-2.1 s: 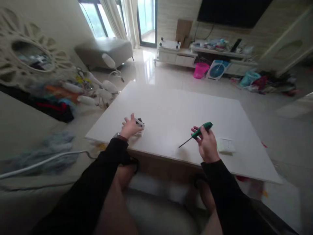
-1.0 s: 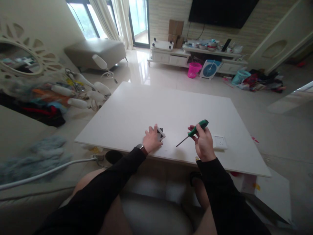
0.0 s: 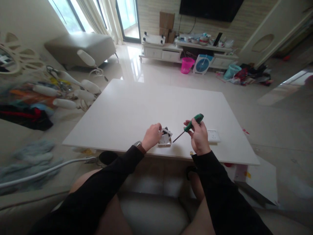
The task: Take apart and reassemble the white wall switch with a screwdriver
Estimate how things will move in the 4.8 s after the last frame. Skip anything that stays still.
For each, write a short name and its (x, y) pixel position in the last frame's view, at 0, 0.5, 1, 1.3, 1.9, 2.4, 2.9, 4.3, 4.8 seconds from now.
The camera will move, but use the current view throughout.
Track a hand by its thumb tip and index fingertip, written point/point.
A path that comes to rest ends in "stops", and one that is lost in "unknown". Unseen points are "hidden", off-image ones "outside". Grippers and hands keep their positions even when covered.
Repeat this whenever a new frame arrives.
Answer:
green-handled screwdriver: (189, 126) (190, 126) (193, 128) (191, 127) (177, 137) (174, 138) (178, 136) (189, 144) (185, 138)
black switch module: (165, 133) (165, 133) (165, 133) (165, 133) (165, 133) (162, 132) (162, 132) (163, 134) (158, 131)
white square switch frame: (166, 131) (166, 133) (144, 129) (147, 135) (144, 137) (140, 135) stops
white switch rocker covers: (165, 138) (165, 138) (165, 138) (165, 138) (165, 138) (163, 139) (168, 140) (180, 139) (180, 140)
left hand: (162, 132)/(162, 131) (165, 131)/(164, 131) (145, 134)/(146, 135) (147, 139)/(148, 141) (148, 142)/(149, 141) (159, 139)/(160, 139) (163, 140)/(161, 141) (159, 135)/(159, 134) (154, 128)/(155, 128)
right hand: (192, 116)/(193, 121) (194, 116)/(194, 120) (193, 116)/(193, 120) (188, 118)/(189, 123) (171, 138)/(169, 137) (168, 138)/(166, 138) (170, 138)/(169, 139) (185, 142)/(182, 144) (178, 137)/(177, 136)

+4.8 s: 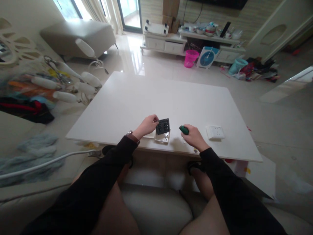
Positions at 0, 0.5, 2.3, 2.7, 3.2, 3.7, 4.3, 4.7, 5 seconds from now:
green-handled screwdriver: (189, 134) (185, 129) (186, 133) (188, 130) (189, 130) (188, 130) (189, 130) (195, 129) (186, 131)
black switch module: (163, 127) (169, 122) (181, 119) stops
white switch back box: (162, 137) (162, 137) hidden (169, 125) (172, 128) (171, 127) (173, 125) (180, 123) (171, 132)
left hand: (157, 123)/(159, 123) (162, 118)/(162, 118) unknown
right hand: (182, 133)/(181, 132) (174, 124)/(177, 123) (177, 125)/(177, 124) (178, 123)/(180, 124) (180, 121)/(181, 121) (177, 123)/(180, 121) (181, 122)/(182, 120) (187, 121)/(189, 120) (178, 129)/(180, 127)

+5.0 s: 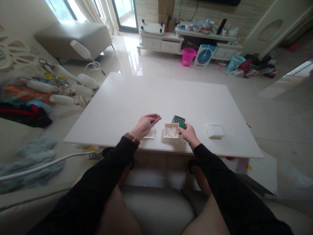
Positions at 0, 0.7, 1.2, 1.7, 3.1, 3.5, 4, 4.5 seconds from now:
green-handled screwdriver: (186, 130) (183, 133) (180, 142) (177, 151) (184, 146) (189, 140) (188, 137) (190, 127)
white switch back box: (171, 131) (171, 137) (170, 136) (175, 137) (173, 135) (168, 136) stops
left hand: (155, 121)/(157, 115) (158, 132)/(162, 134) (160, 134)/(165, 131) (158, 132)/(160, 132) (155, 131)/(156, 134) (154, 129)/(158, 126) (157, 128)/(160, 125) (159, 126)/(162, 124)
right hand: (178, 128)/(179, 127) (177, 134)/(177, 130) (172, 142)/(171, 142) (170, 154)/(167, 151) (176, 147)/(174, 146) (181, 140)/(178, 139) (181, 137)/(175, 130) (181, 127)/(179, 122)

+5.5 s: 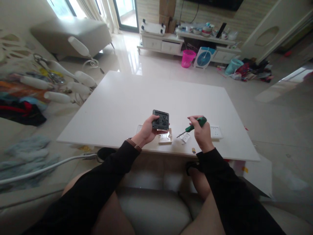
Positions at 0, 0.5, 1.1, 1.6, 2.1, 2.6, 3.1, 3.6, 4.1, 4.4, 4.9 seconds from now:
green-handled screwdriver: (193, 127) (186, 133) (183, 135) (183, 135) (183, 135) (183, 134) (184, 135) (184, 135) (184, 134) (183, 134) (190, 132)
black switch module: (161, 120) (170, 128) (170, 130) (169, 131) (169, 130) (170, 130) (170, 131) (170, 133) (168, 129) (168, 129) (165, 133)
left hand: (160, 116)/(164, 115) (170, 127)/(170, 120) (172, 133)/(168, 124) (172, 134)/(167, 125) (171, 134)/(166, 125) (168, 129)/(166, 125) (168, 128)/(166, 126) (169, 128)/(166, 126) (171, 136)/(167, 120) (169, 140)/(168, 123) (167, 140)/(161, 131)
right hand: (191, 117)/(191, 119) (180, 122)/(181, 122) (173, 131)/(177, 128) (172, 131)/(176, 128) (172, 132)/(176, 128) (173, 131)/(178, 129) (174, 126)/(179, 130) (174, 127)/(179, 132) (175, 127)/(176, 126) (173, 126)/(175, 125) (182, 124)/(185, 124)

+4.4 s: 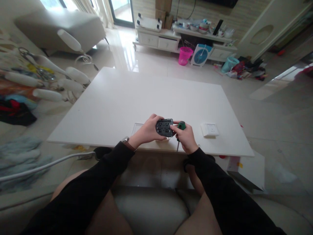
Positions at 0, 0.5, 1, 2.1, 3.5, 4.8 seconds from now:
green-handled screwdriver: (180, 132) (187, 130) (188, 129) (188, 129) (186, 128) (182, 121)
black switch module: (165, 127) (162, 131) (164, 132) (165, 136) stops
small metal screw: hidden hidden hidden hidden (151, 132) (162, 131)
left hand: (166, 138)/(165, 121) (164, 138)/(158, 129) (165, 140)/(161, 131) (165, 145)/(162, 134) (147, 133)/(148, 133) (159, 134)/(162, 136)
right hand: (170, 124)/(172, 123) (179, 122)/(182, 121) (180, 122)/(182, 122) (179, 123)/(181, 123) (183, 126)/(183, 119) (181, 118)/(189, 108)

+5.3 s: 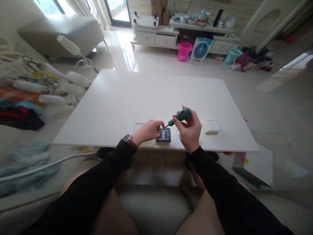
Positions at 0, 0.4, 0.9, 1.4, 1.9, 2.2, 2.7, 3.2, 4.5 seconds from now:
left hand: (158, 133)/(164, 130) (158, 133)/(164, 131) (159, 133)/(164, 132) (160, 134)/(164, 133) (162, 135)/(165, 135) (159, 132)/(164, 130) (162, 130)/(166, 130) (163, 134)/(166, 129) (163, 142)/(165, 133)
right hand: (173, 118)/(181, 108) (172, 120)/(180, 108) (171, 121)/(178, 107) (169, 123)/(175, 107) (169, 122)/(175, 106) (171, 121)/(177, 106) (173, 119)/(179, 105) (171, 119)/(176, 108) (167, 121)/(171, 112)

